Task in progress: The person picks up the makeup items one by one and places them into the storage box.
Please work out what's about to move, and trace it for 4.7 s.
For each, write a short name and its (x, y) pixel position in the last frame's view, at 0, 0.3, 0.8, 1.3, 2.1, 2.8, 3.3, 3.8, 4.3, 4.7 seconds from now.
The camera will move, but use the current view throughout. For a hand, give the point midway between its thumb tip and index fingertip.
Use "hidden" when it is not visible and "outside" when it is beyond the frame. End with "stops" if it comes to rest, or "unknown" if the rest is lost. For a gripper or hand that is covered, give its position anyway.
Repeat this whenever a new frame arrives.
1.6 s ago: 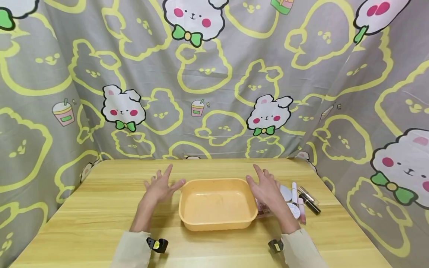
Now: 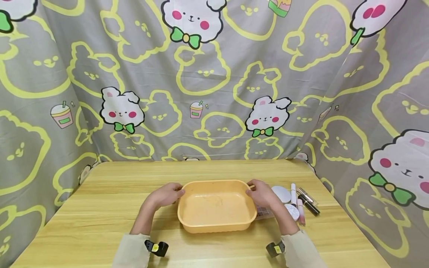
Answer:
right hand: (247, 189) (247, 191) (247, 191) (246, 189) (246, 188) (246, 189) (246, 188) (250, 184) (256, 182) (261, 184)

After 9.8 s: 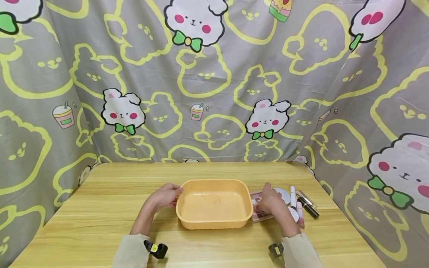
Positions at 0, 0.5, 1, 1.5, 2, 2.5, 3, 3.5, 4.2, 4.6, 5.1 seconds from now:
eyeshadow palette: (263, 205) (263, 205) (263, 204) (261, 201) (260, 199) (260, 199) (260, 198) (260, 197) (260, 195) (261, 193) (263, 187)
right hand: (263, 200) (262, 200) (263, 198) (264, 194) (267, 188) (267, 187) (267, 186) (265, 185) (266, 181) (268, 178) (271, 171)

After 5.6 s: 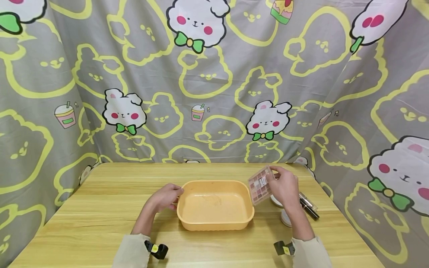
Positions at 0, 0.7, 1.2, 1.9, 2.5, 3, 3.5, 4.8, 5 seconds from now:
eyeshadow palette: (261, 186) (252, 188) (244, 195) (235, 199) (229, 201) (225, 200) (225, 201) (212, 202) (212, 202)
right hand: (271, 171) (261, 173) (252, 179) (241, 185) (236, 189) (232, 190) (232, 189) (221, 192) (221, 192)

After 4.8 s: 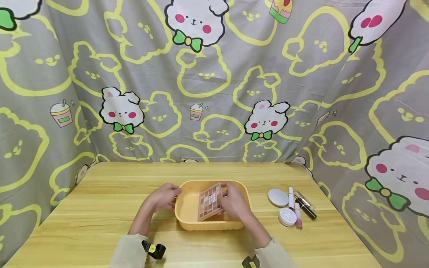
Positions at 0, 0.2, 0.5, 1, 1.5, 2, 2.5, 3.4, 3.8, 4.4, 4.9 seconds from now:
eyeshadow palette: (210, 202) (210, 202) (210, 202) (208, 203) (205, 203) (203, 204) (198, 205) (198, 207) stops
right hand: (219, 192) (219, 192) (219, 192) (218, 193) (215, 195) (214, 198) (211, 202) (208, 208) (209, 208) (208, 210) (210, 206)

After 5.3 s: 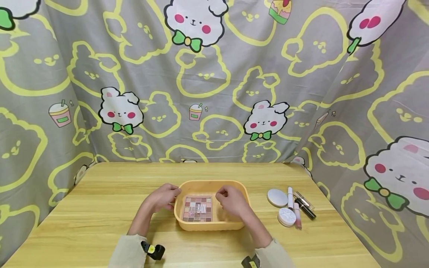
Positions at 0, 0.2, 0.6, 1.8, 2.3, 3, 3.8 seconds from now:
right hand: (217, 198) (221, 193) (232, 186) (259, 174) (267, 175) (272, 181) (274, 189)

